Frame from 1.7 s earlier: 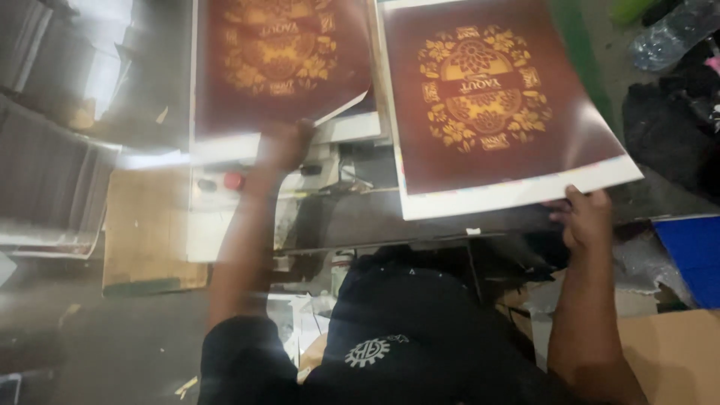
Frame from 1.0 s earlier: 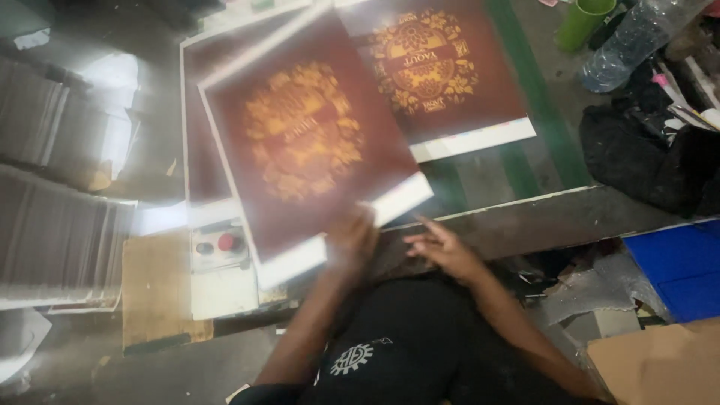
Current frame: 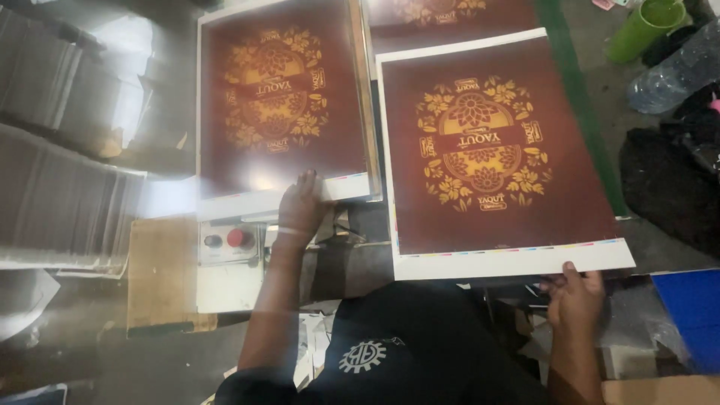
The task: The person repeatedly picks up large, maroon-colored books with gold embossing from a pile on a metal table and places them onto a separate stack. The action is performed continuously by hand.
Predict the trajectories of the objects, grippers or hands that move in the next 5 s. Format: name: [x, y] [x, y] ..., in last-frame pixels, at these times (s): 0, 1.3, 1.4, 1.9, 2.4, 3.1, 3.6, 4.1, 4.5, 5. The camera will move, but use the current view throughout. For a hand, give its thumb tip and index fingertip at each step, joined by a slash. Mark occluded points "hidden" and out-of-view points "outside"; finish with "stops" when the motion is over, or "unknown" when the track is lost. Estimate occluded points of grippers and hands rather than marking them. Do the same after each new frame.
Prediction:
maroon sheet with gold print: [481, 141] [459, 40] [459, 40] [459, 40] hidden hidden hidden hidden hidden hidden
maroon sheet with gold print: [273, 88] [361, 144] [365, 149] [452, 145] [483, 150] [493, 81] [493, 81] hidden hidden hidden
maroon sheet with gold print: hidden [262, 48] [262, 48] [262, 48] [275, 94] [313, 128] [385, 140] [498, 144] [492, 148] [468, 99]
maroon sheet with gold print: hidden hidden hidden hidden hidden hidden [288, 105] [288, 105] [321, 104] [326, 127]
left hand: [334, 204]/[319, 175] [439, 254]/[434, 240] [444, 261]/[440, 238] [333, 214]/[314, 177] [298, 183]/[299, 180] [367, 227]/[364, 223] [409, 231]/[406, 225] [332, 202]/[324, 172] [309, 182]/[312, 177] [338, 205]/[340, 199]
right hand: [567, 262]/[573, 250] [449, 242]/[444, 232] [457, 234]/[451, 225] [556, 239]/[560, 227] [575, 259]/[580, 247] [515, 219]/[519, 208] [488, 226]/[488, 216] [584, 250]/[590, 236] [576, 254]/[580, 245] [551, 190]/[547, 182]

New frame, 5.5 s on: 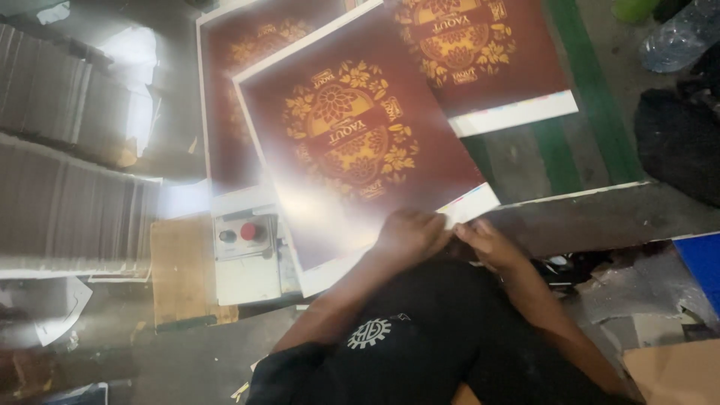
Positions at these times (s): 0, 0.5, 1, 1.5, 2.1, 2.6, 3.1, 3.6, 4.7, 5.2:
maroon sheet with gold print: [349, 129] [442, 107] [500, 118] [472, 91] [486, 29] [486, 29] hidden hidden hidden hidden
maroon sheet with gold print: [257, 47] [257, 47] [287, 82] [292, 103] [352, 119] [407, 111] [493, 113] [475, 92] [512, 11] hidden
maroon sheet with gold print: hidden hidden hidden hidden [269, 87] [269, 87] [269, 87] [287, 101] [425, 106] [490, 114]
left hand: [449, 233]/[436, 228] [350, 181]/[339, 166] [322, 180]/[317, 179] [327, 185]/[330, 180] [429, 221]/[417, 217] [362, 182]/[366, 180] [330, 193]/[314, 165] [321, 176]/[322, 172] [353, 177]/[358, 175] [339, 187]/[326, 166]
right hand: [458, 226]/[449, 212] [559, 199]/[561, 186] [606, 223]/[608, 213] [567, 178]/[571, 167] [469, 211]/[465, 195] [514, 199]/[513, 189] [588, 216]/[593, 202] [562, 188]/[566, 178] [533, 195]/[535, 188] [594, 215]/[599, 204]

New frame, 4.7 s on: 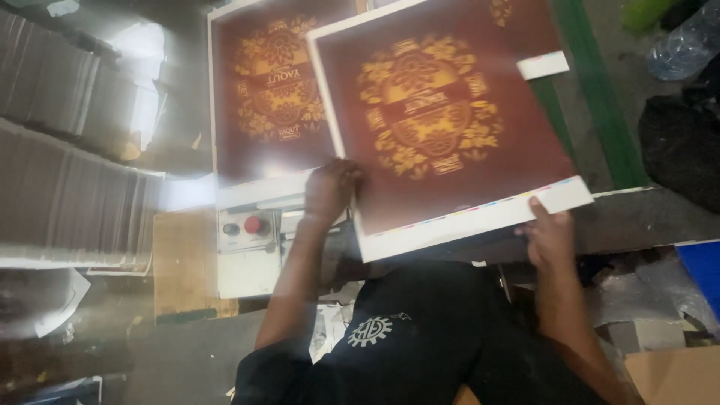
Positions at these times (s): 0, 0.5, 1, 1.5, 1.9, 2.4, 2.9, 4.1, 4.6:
maroon sheet with gold print: [430, 107] [493, 115] [482, 103] [449, 32] [449, 32] [449, 32] hidden hidden hidden
maroon sheet with gold print: [281, 79] [287, 79] [286, 88] [270, 74] [339, 123] [450, 99] [498, 116] [453, 12] [453, 12]
maroon sheet with gold print: hidden hidden hidden [354, 116] [354, 116] [354, 116] [283, 85] [349, 116] [459, 107]
left hand: [355, 176]/[360, 174] [340, 187]/[328, 166] [319, 172]/[315, 177] [299, 166]/[300, 159] [444, 226]/[437, 213] [359, 193]/[345, 167] [320, 167]/[318, 165] [451, 226]/[442, 205] [354, 191]/[332, 156]
right hand: [532, 199]/[534, 193] [592, 220]/[597, 210] [577, 194]/[580, 187] [525, 198]/[526, 186] [451, 205]/[442, 214] [560, 198]/[560, 191] [599, 224]/[600, 212] [456, 208]/[450, 206] [576, 205]/[579, 193]

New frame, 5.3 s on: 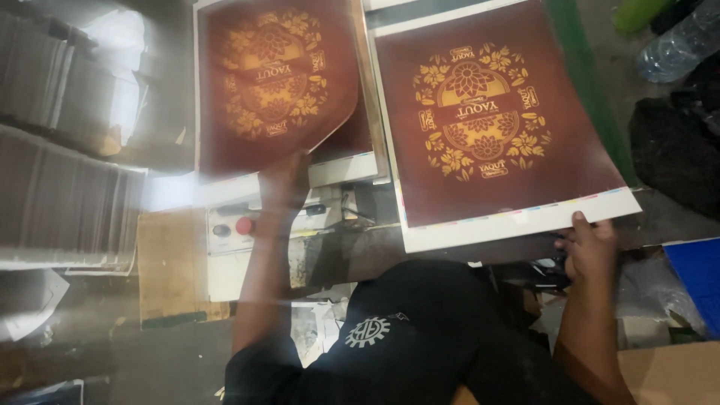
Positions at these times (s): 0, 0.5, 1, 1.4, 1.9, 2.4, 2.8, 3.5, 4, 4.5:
maroon sheet with gold print: [480, 113] [456, 48] [444, 1] [444, 1] hidden hidden hidden hidden hidden hidden
maroon sheet with gold print: [273, 74] [252, 83] [297, 110] [364, 113] [469, 107] [443, 75] [415, 6] [415, 6] [415, 6] hidden
maroon sheet with gold print: hidden hidden [225, 30] [225, 30] [275, 79] [275, 89] [272, 92] [363, 102] [479, 105] [465, 84]
maroon sheet with gold print: hidden hidden hidden hidden hidden hidden hidden [228, 77] [228, 77] [248, 70]
left hand: [307, 159]/[306, 160] [308, 171]/[307, 172] [422, 217]/[419, 202] [361, 186]/[361, 183] [321, 181]/[319, 164] [319, 187]/[319, 183] [304, 178]/[304, 176] [427, 216]/[426, 199] [334, 189]/[317, 156] [318, 196]/[319, 174]
right hand: [577, 213]/[579, 204] [546, 141]/[550, 135] [432, 212]/[421, 206] [507, 194]/[503, 189] [588, 212]/[590, 203] [557, 161]/[559, 151] [530, 156]/[549, 147] [453, 192]/[445, 190] [560, 211]/[567, 199] [548, 175]/[551, 168]

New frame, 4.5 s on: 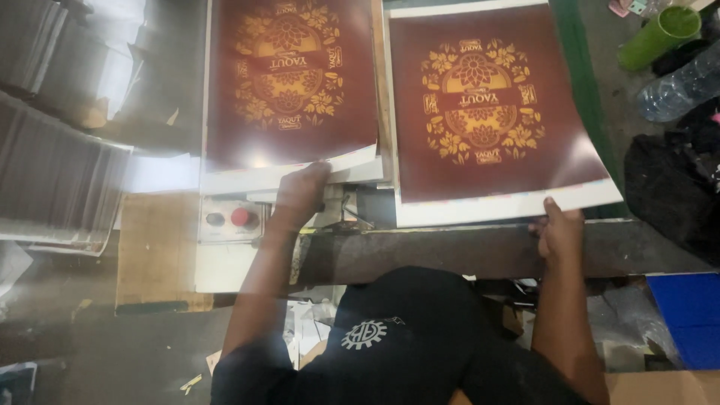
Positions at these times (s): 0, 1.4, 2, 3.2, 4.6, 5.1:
maroon sheet with gold print: [480, 101] [534, 17] hidden hidden hidden hidden
maroon sheet with gold print: [288, 65] [454, 122] [478, 110] outside hidden hidden
maroon sheet with gold print: hidden [282, 66] [284, 72] [348, 112] [472, 79] [472, 79]
maroon sheet with gold print: hidden hidden hidden [226, 66] [280, 74] [356, 141]
left hand: [323, 194]/[327, 173] [340, 183]/[310, 149] [312, 181]/[313, 167] [419, 228]/[414, 211] [285, 175]/[287, 159] [424, 257]/[425, 240]
right hand: [548, 199]/[552, 192] [540, 230]/[544, 220] [559, 204]/[565, 192] [432, 207]/[422, 204] [539, 181]/[530, 182] [436, 236]/[429, 228]

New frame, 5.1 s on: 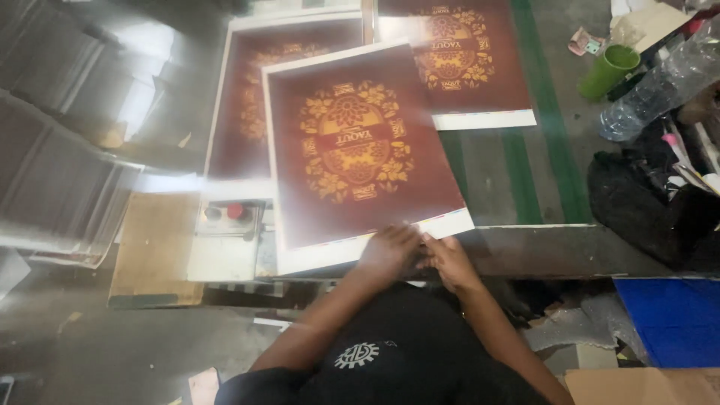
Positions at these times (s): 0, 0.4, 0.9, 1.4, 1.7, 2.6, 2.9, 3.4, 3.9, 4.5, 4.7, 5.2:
maroon sheet with gold print: [354, 141] [431, 135] [456, 147] [449, 90] [439, 64] hidden hidden hidden hidden hidden hidden hidden
maroon sheet with gold print: [254, 88] [254, 88] [276, 88] [284, 85] [281, 72] [470, 125] [481, 134] [457, 107] [452, 66] hidden hidden hidden
maroon sheet with gold print: hidden hidden hidden hidden hidden [305, 93] [302, 91] [302, 94] [346, 117] [460, 129] [470, 140] [464, 134]
maroon sheet with gold print: hidden hidden hidden hidden hidden hidden hidden hidden [281, 58] [281, 58] [281, 58] [312, 62]
left hand: [415, 254]/[416, 238] [341, 189]/[342, 176] [320, 191]/[320, 175] [321, 199]/[323, 188] [308, 184]/[310, 167] [337, 215]/[331, 181] [314, 185]/[317, 172] [329, 194]/[330, 191] [407, 221]/[407, 210] [332, 182]/[323, 149] [323, 181]/[317, 153] [320, 168]/[321, 166]
right hand: [426, 237]/[421, 231] [507, 242]/[515, 229] [541, 263]/[547, 251] [524, 179]/[528, 172] [494, 200]/[495, 194] [540, 233]/[545, 224] [557, 244]/[560, 235] [536, 187]/[536, 182] [449, 226]/[445, 214] [551, 229]/[555, 216] [563, 240]/[571, 224] [547, 233]/[549, 225]

